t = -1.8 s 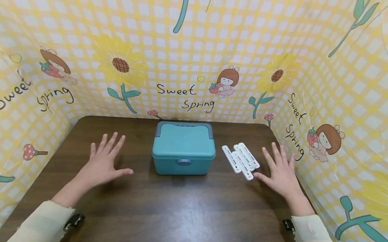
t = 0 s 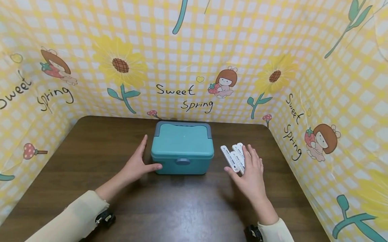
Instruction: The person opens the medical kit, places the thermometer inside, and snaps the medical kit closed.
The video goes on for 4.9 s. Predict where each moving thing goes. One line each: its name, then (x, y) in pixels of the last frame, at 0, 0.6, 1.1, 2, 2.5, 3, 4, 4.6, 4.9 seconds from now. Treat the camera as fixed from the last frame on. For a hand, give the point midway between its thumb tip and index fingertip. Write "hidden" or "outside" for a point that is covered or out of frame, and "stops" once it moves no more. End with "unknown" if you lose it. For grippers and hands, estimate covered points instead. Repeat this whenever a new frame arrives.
left hand: (148, 149) (152, 149) (155, 150) (157, 150) stops
right hand: (227, 156) (214, 157) (204, 158) (182, 164) (178, 162) (180, 157) (181, 157) (181, 161) (184, 168)

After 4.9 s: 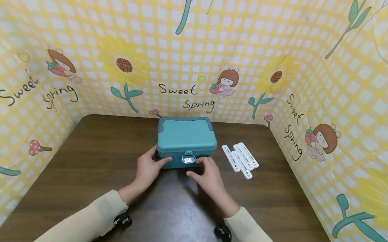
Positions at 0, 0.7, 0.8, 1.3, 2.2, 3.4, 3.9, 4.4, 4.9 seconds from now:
left hand: (160, 148) (159, 150) (159, 150) (156, 146) (155, 141) (157, 113) (158, 118) (159, 119) (158, 122)
right hand: (186, 166) (211, 153) (211, 150) (207, 146) (209, 142) (206, 120) (204, 119) (204, 121) (205, 126)

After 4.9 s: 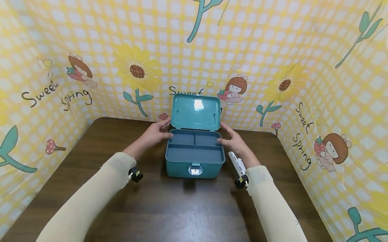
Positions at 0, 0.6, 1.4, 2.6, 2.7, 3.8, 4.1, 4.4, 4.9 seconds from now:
left hand: (167, 126) (166, 128) (165, 130) (167, 152) stops
right hand: (212, 131) (212, 132) (214, 133) (230, 167) (235, 169) (256, 169) (253, 170) (252, 171) (257, 168)

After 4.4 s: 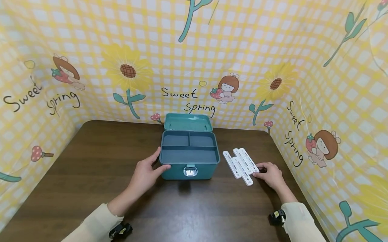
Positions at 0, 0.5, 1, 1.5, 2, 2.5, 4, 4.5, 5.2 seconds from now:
white cased thermometer: (249, 160) (250, 157) (249, 151) (242, 146) (235, 146) (224, 146) (204, 149) (200, 148) (194, 149)
right hand: (247, 170) (251, 166) (252, 160) (247, 155) (240, 154) (232, 153) (213, 148) (209, 147) (203, 149)

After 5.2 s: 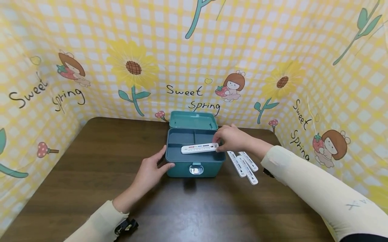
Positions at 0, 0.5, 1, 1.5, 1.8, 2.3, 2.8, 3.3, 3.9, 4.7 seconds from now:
white cased thermometer: (200, 148) (193, 148) (188, 149) stops
right hand: (208, 148) (202, 149) (197, 150) (196, 152) (196, 152) (198, 150) (215, 148) (237, 150) (251, 155) (253, 164)

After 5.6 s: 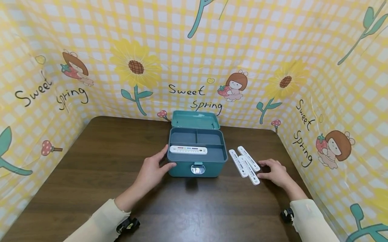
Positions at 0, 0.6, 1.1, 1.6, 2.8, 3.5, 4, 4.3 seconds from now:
white cased thermometer: (249, 158) (248, 159) (248, 157) (251, 154) (250, 145) (241, 147) (235, 151) (229, 154)
right hand: (250, 167) (249, 168) (249, 165) (253, 162) (255, 152) (248, 151) (241, 153) (237, 153)

